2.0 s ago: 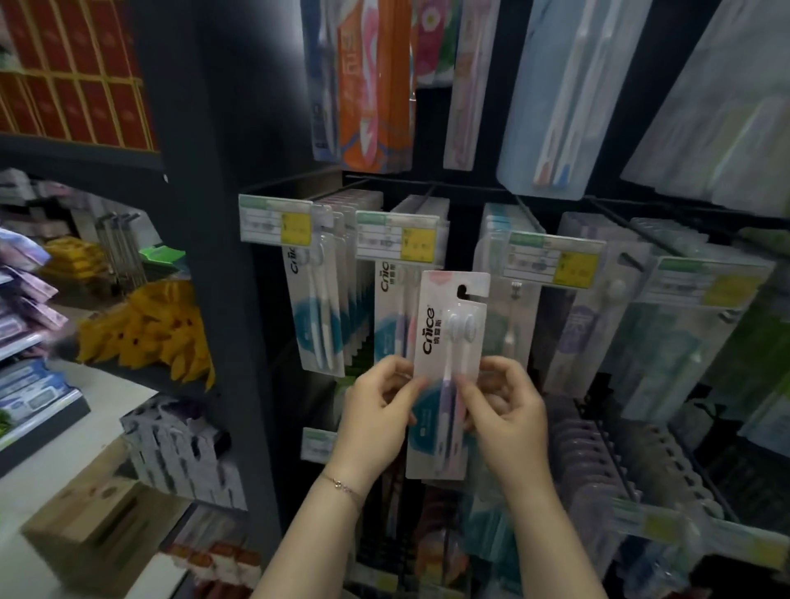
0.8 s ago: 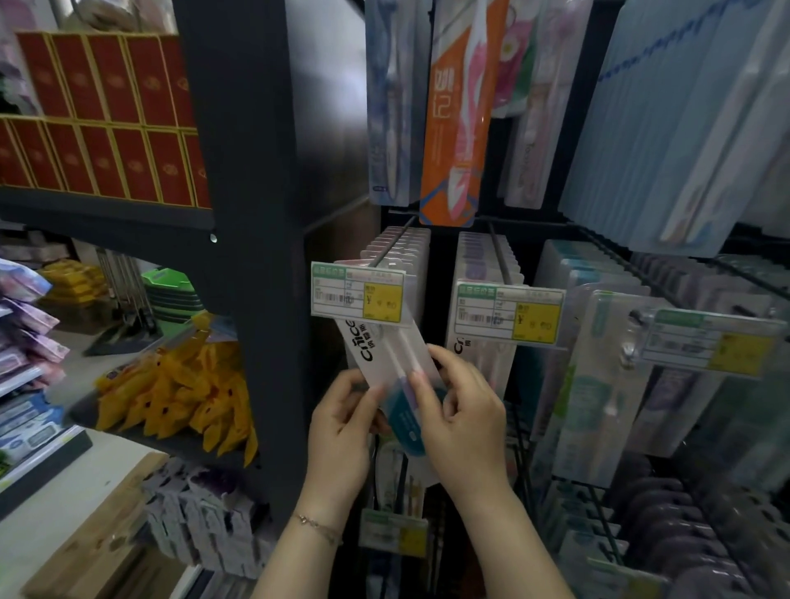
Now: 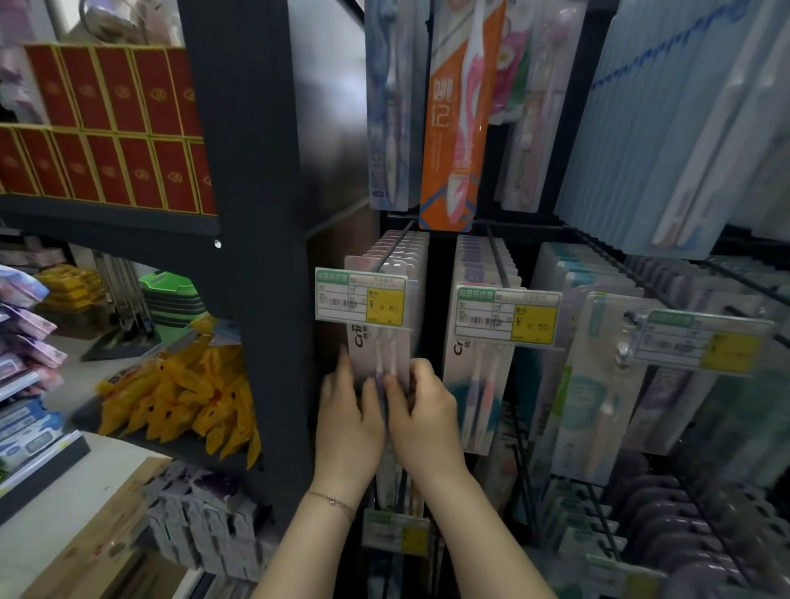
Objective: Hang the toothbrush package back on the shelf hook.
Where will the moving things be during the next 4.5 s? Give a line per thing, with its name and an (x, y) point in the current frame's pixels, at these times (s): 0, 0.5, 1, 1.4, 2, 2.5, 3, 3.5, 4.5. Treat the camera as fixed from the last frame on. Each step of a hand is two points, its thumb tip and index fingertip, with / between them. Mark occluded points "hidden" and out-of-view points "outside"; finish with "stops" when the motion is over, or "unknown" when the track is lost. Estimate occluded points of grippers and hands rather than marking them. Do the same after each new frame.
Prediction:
pale pink toothbrush pack with teal label: (599, 389) (599, 389) (599, 389) (599, 389) (599, 399) (590, 410) (623, 447) (709, 459) outside
left hand: (374, 376)/(348, 336) (374, 425)/(365, 410) (499, 468)/(494, 454) (556, 435)/(549, 410) (572, 399)/(577, 409) (576, 416)/(580, 424) (630, 471)/(633, 471) (710, 497)/(721, 499) outside
right hand: (386, 374)/(397, 394) (421, 412)/(431, 410) (534, 452)/(545, 450) (626, 451)/(629, 453) (627, 420)/(622, 427) (629, 423)/(624, 431) (666, 459)/(663, 470) (749, 483)/(746, 500) outside

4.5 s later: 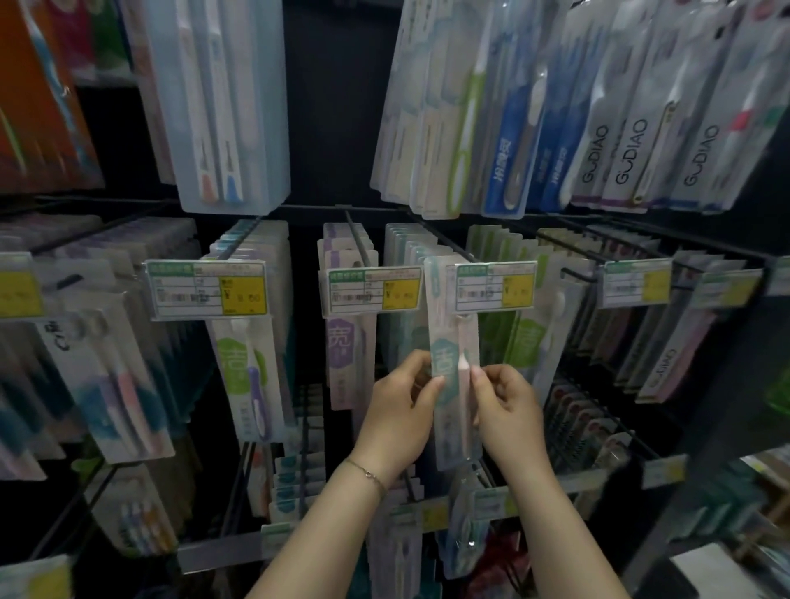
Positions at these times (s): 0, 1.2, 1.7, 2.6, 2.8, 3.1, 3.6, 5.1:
pale pink toothbrush pack with teal label: (454, 364) (435, 351) stops
white toothbrush pack with green label: (247, 364) (247, 364) (250, 356) (226, 384) (235, 405) (262, 429) (416, 415) (560, 352)
left hand: (441, 374)/(450, 371) (240, 404)/(236, 403) (233, 397)/(242, 388) (222, 395)/(232, 396) (232, 413)/(243, 417) (260, 438)/(266, 439) (414, 449)/(417, 443) (571, 368)/(581, 368)
right hand: (473, 364)/(467, 382) (306, 397)/(310, 374) (280, 380)/(271, 381) (260, 394)/(250, 406) (271, 412)/(266, 420) (295, 434)/(285, 449) (437, 424)/(435, 446) (591, 351)/(585, 370)

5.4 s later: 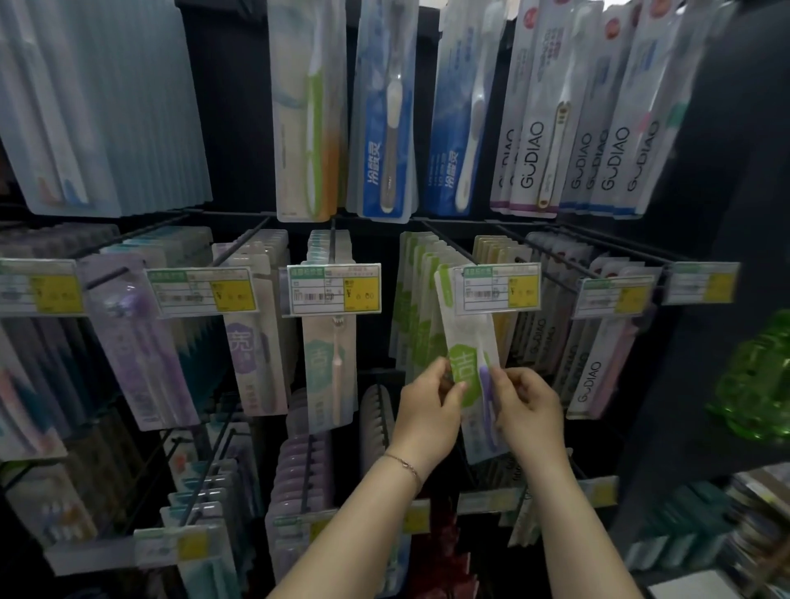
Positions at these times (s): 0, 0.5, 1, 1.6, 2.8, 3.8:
white toothbrush pack with green label: (473, 364) (446, 351) (462, 358) stops
purple twin toothbrush pack: (138, 346) (138, 346) (138, 346) (138, 346) (111, 356) (88, 488)
left hand: (465, 377)/(469, 383) (430, 388)/(423, 372) (331, 400)/(325, 398) (137, 390)/(131, 395) (93, 368)/(106, 374) (54, 514)/(54, 523)
right hand: (494, 366)/(487, 384) (486, 380)/(486, 380) (360, 406)/(361, 406) (211, 406)/(220, 398) (134, 373)/(132, 375) (112, 510)/(129, 525)

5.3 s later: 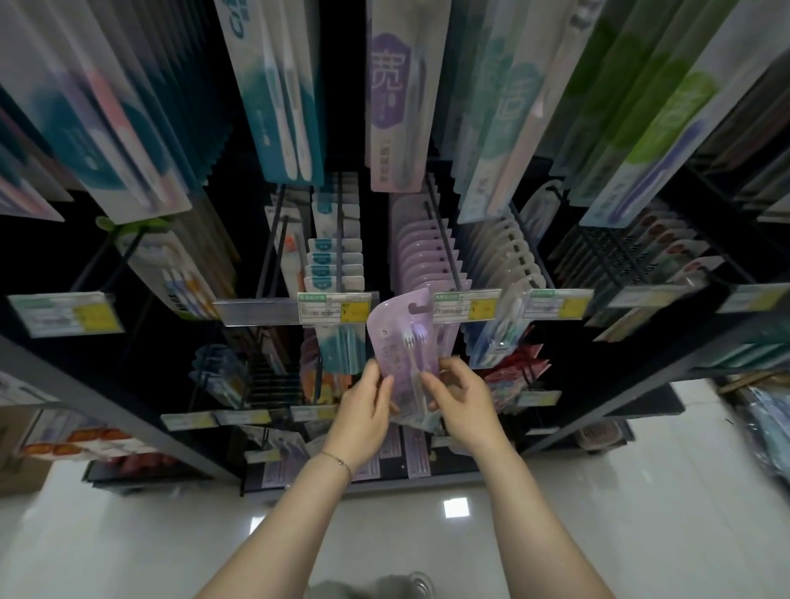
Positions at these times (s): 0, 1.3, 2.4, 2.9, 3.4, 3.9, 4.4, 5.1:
purple twin toothbrush pack: (407, 358) (450, 359) (431, 341) (432, 335) (420, 326) stops
left hand: (393, 376)/(399, 372) (429, 359)/(423, 367) (411, 351)/(414, 356) (413, 346)/(411, 354) (406, 351)/(402, 344) (369, 368)/(367, 364) (313, 345)/(306, 346) (244, 234)/(237, 237)
right hand: (422, 374)/(421, 367) (456, 366)/(457, 366) (440, 358)/(440, 363) (441, 348)/(438, 359) (439, 352)/(439, 354) (415, 373)/(420, 372) (355, 349)/(368, 343) (338, 252)/(364, 263)

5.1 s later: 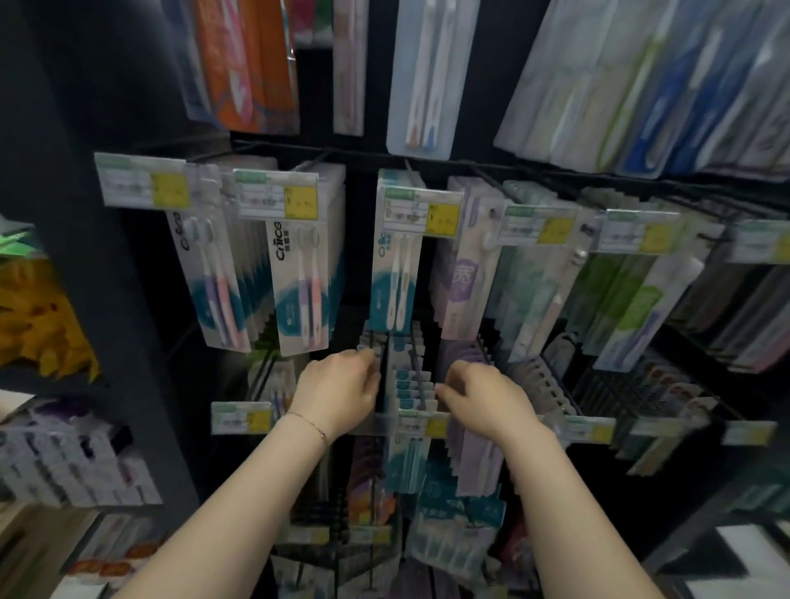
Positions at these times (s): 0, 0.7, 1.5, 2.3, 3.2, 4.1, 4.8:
white and teal Cnice twin toothbrush pack: (300, 274) (300, 274) (300, 274) (300, 274) (299, 275) (223, 281) (222, 277)
left hand: (379, 367)/(370, 368) (432, 307)/(427, 294) (393, 285)/(386, 277) (331, 296)/(328, 304) (270, 262)/(275, 274) (195, 265)/(217, 272) (200, 267)/(202, 281)
right hand: (435, 381)/(450, 389) (465, 316)/(475, 302) (416, 284)/(425, 265) (386, 282)/(395, 284) (320, 267)/(313, 283) (242, 251)/(239, 269) (249, 270)/(248, 291)

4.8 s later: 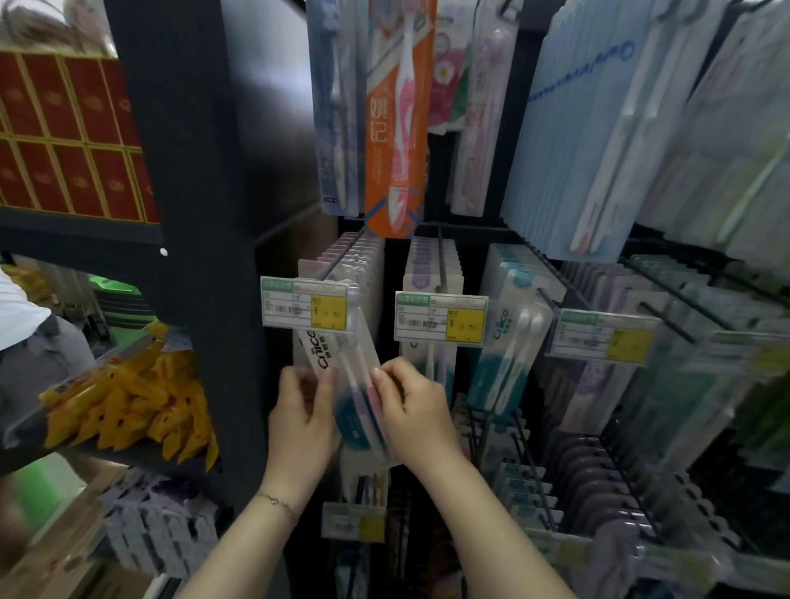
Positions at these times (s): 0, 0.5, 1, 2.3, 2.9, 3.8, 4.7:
white and teal Cnice twin toothbrush pack: (348, 377) (335, 356) (326, 374) (326, 374) (326, 374) (326, 374) hidden
left hand: (332, 370)/(328, 380) (323, 358)/(311, 351) (320, 397)/(291, 366) (445, 448)/(440, 437) (518, 468)/(509, 450) (583, 469)/(571, 455) (730, 504)/(710, 495)
right hand: (377, 370)/(376, 395) (361, 369)/(358, 386) (372, 390)/(376, 392) (601, 441)/(593, 433) (644, 460)/(635, 459) (697, 474)/(678, 459) outside

